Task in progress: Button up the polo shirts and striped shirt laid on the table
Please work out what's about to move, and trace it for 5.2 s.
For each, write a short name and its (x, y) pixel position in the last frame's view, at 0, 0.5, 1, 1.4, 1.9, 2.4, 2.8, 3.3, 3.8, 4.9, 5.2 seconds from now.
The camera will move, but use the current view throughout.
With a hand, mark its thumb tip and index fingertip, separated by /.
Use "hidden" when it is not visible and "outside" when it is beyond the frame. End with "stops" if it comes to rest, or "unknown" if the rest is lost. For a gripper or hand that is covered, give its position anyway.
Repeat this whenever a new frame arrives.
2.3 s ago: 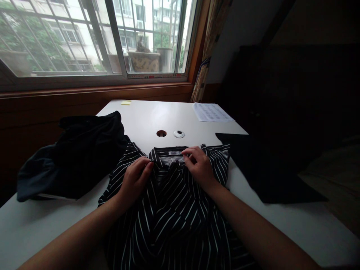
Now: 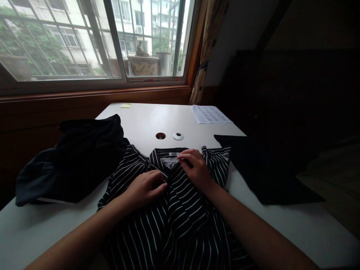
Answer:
left hand: (165, 185)/(163, 187) (168, 188)/(163, 188) (165, 184)/(165, 186) (164, 184)/(165, 188) (164, 189)/(168, 186) (165, 186)/(167, 184) (163, 185)/(166, 185) (162, 186)/(165, 184) (162, 184)/(166, 176) (160, 178)/(165, 178) (162, 181)/(167, 181)
right hand: (182, 161)/(177, 159) (171, 180)/(167, 181) (173, 177)/(170, 179) (178, 178)/(172, 181) (178, 181)/(172, 185) (174, 186)/(169, 188) (174, 187)/(169, 189) (173, 187)/(168, 186) (174, 180)/(170, 179) (173, 182)/(169, 181) (172, 183)/(169, 181)

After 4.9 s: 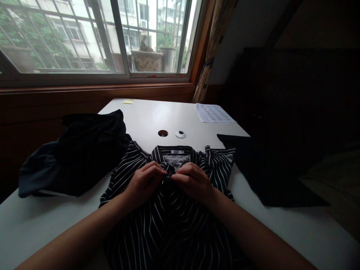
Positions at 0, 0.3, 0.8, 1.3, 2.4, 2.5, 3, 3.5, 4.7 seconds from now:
left hand: (162, 176)/(167, 176) (164, 178)/(169, 178) (164, 183)/(169, 180) (165, 183)/(165, 183) (163, 183)/(164, 182) (163, 182)/(164, 183) (163, 184)/(165, 182) (164, 186)/(167, 184) (159, 179)/(166, 175)
right hand: (176, 180)/(172, 179) (175, 181)/(172, 179) (174, 181)/(172, 181) (176, 181)/(169, 182) (170, 188)/(169, 180) (172, 185)/(168, 181) (178, 180)/(171, 182) (174, 183)/(168, 180) (177, 175)/(172, 173)

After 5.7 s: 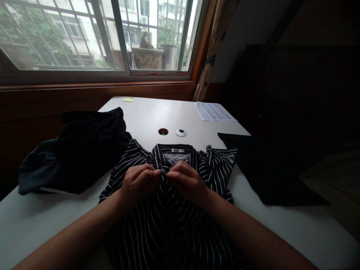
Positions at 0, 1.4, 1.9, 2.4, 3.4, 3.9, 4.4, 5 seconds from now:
left hand: (160, 174)/(159, 176) (155, 169)/(157, 167) (155, 169)/(157, 167) (157, 170)/(159, 169) (156, 170)/(164, 166) (151, 159)/(154, 156) (149, 154)/(152, 152) (169, 196)/(182, 193)
right hand: (170, 180)/(165, 181) (181, 169)/(181, 162) (175, 176)/(166, 173) (178, 174)/(171, 173) (182, 166)/(179, 166) (191, 155)/(189, 155) (191, 153)/(188, 153) (191, 153)/(187, 151)

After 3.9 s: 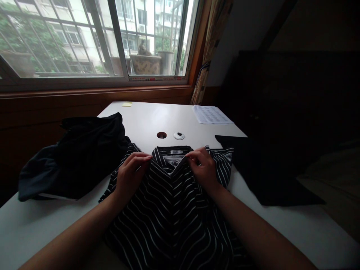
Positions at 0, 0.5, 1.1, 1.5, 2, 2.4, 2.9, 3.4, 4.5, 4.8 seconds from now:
black shirt with white stripes: (172, 204) (173, 202) (175, 202) (174, 201) (177, 196) (177, 194) (177, 196) (178, 194) (176, 194) (174, 198)
left hand: (149, 163)/(152, 159) (148, 158)/(150, 155) (168, 199)/(181, 195) (161, 180)/(165, 178) (149, 164)/(146, 164) (148, 161)/(151, 164) (155, 167)/(158, 165) (162, 204)/(174, 192) (152, 209)/(151, 210) (151, 241)/(152, 243)
right hand: (189, 157)/(186, 157) (188, 156)/(185, 155) (188, 156)/(184, 154) (181, 191)/(178, 175) (199, 165)/(196, 167) (187, 166)/(182, 163) (182, 182)/(179, 185) (203, 151)/(200, 151) (185, 175)/(182, 163) (180, 181)/(172, 170)

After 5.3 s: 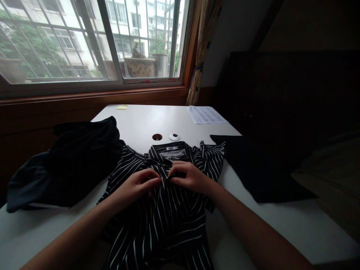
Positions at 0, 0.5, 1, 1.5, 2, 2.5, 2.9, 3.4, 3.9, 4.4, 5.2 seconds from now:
left hand: (162, 182)/(162, 183) (165, 190)/(164, 191) (163, 184)/(161, 186) (163, 184)/(162, 185) (163, 185)/(163, 186) (163, 185)/(163, 184) (163, 184)/(161, 184) (162, 184)/(161, 184) (160, 182)/(164, 175) (158, 182)/(163, 182) (149, 177)/(150, 180)
right hand: (170, 181)/(169, 179) (169, 182)/(166, 178) (170, 182)/(170, 180) (166, 187)/(166, 184) (167, 185)/(167, 184) (166, 185)/(168, 184) (165, 183)/(167, 183) (168, 180)/(161, 170) (168, 178)/(166, 177) (168, 180)/(167, 184) (171, 175)/(169, 179)

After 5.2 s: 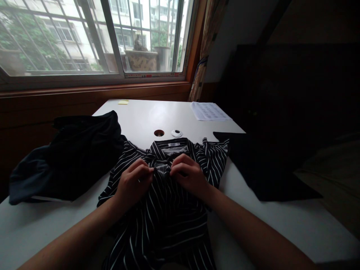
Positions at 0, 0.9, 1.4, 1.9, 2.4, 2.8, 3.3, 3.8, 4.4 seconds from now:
left hand: (152, 173)/(153, 176) (154, 173)/(158, 171) (155, 174)/(159, 173) (156, 175)/(161, 173) (158, 177)/(163, 174) (159, 178)/(164, 176) (152, 166)/(152, 165) (145, 158)/(144, 158) (164, 188)/(163, 180)
right hand: (173, 171)/(172, 175) (175, 169)/(172, 167) (173, 171)/(171, 168) (171, 174)/(168, 173) (171, 175)/(166, 175) (168, 177)/(164, 173) (174, 168)/(172, 167) (187, 155)/(186, 154) (183, 156)/(181, 154)

